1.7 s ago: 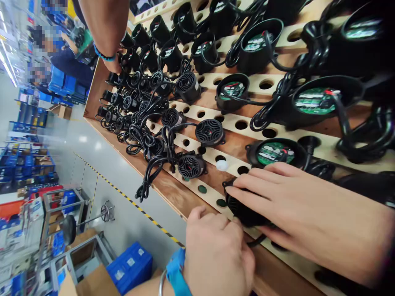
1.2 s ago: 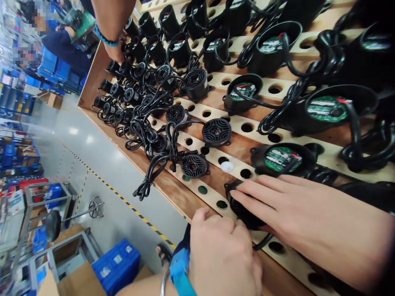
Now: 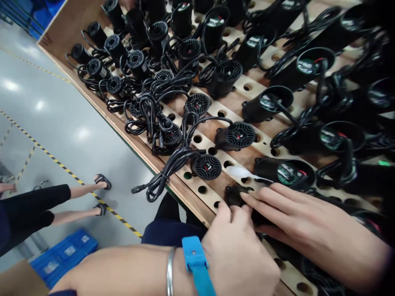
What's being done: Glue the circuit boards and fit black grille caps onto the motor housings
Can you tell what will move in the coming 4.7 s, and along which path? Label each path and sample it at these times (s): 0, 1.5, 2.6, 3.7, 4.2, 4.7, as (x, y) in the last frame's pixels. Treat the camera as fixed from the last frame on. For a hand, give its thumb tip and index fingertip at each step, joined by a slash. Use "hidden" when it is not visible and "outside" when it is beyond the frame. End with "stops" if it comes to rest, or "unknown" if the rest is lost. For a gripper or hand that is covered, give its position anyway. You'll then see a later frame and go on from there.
black motor housing with grille cap and cable: (242, 200) (242, 200) (242, 200) (242, 200) (242, 200) (267, 218)
left hand: (298, 293)/(257, 244) (234, 244)/(247, 210) (213, 225)/(221, 200) (226, 236)/(247, 203) (227, 239)/(246, 207) (254, 219)/(268, 206)
right hand: (261, 213)/(245, 205) (280, 244)/(256, 218) (255, 201)/(295, 235) (254, 217)/(282, 237) (272, 227)/(275, 245) (258, 225)/(268, 242)

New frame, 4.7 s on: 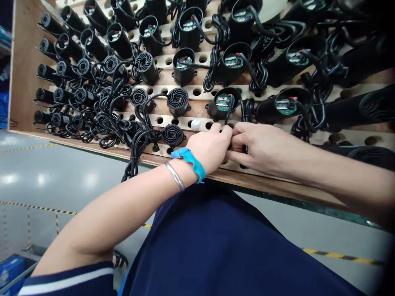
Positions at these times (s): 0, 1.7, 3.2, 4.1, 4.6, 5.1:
black motor housing with grille cap and cable: (232, 145) (222, 143) (258, 136) (270, 139) (270, 141) (245, 142)
left hand: (222, 151)/(225, 136) (217, 155)/(219, 138) (282, 151)/(264, 130) (289, 147)/(278, 122) (289, 147)/(278, 123) (254, 156)/(249, 132)
right hand: (223, 152)/(236, 159) (232, 145)/(229, 140) (281, 102)/(299, 124) (321, 183)/(303, 178) (329, 186)/(282, 178) (284, 145)/(286, 162)

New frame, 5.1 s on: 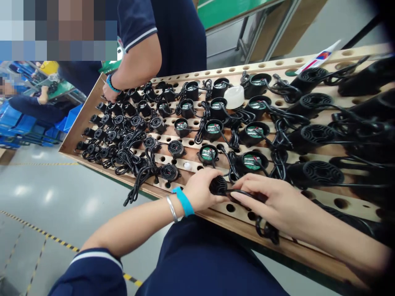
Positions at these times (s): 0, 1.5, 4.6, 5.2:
black motor housing with grille cap and cable: (218, 186) (205, 186) (208, 176) (195, 178)
left hand: (229, 199)/(224, 180) (204, 195)/(207, 175) (228, 199)/(204, 170) (212, 199)/(200, 173)
right hand: (232, 192)/(241, 206) (210, 192)/(205, 183) (220, 195)/(223, 177) (205, 186)/(213, 187)

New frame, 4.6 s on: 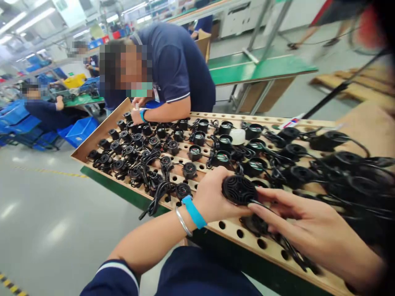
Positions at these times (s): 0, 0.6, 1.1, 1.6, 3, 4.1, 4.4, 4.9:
black motor housing with grille cap and cable: (239, 190) (230, 189) (219, 189) (221, 191) (154, 146) (130, 138) (130, 137) (132, 134)
left hand: (257, 210)/(234, 184) (243, 210)/(231, 187) (235, 209)/(223, 187) (241, 208)/(224, 189) (168, 146)/(156, 146) (142, 143)/(136, 137) (143, 142)/(137, 136) (144, 140)/(138, 134)
right hand: (256, 202)/(251, 192) (250, 191)/(248, 197) (226, 195)/(239, 208) (235, 193)/(250, 217) (184, 162)/(193, 162) (120, 164)/(119, 154) (121, 158)/(120, 151) (133, 140)/(135, 137)

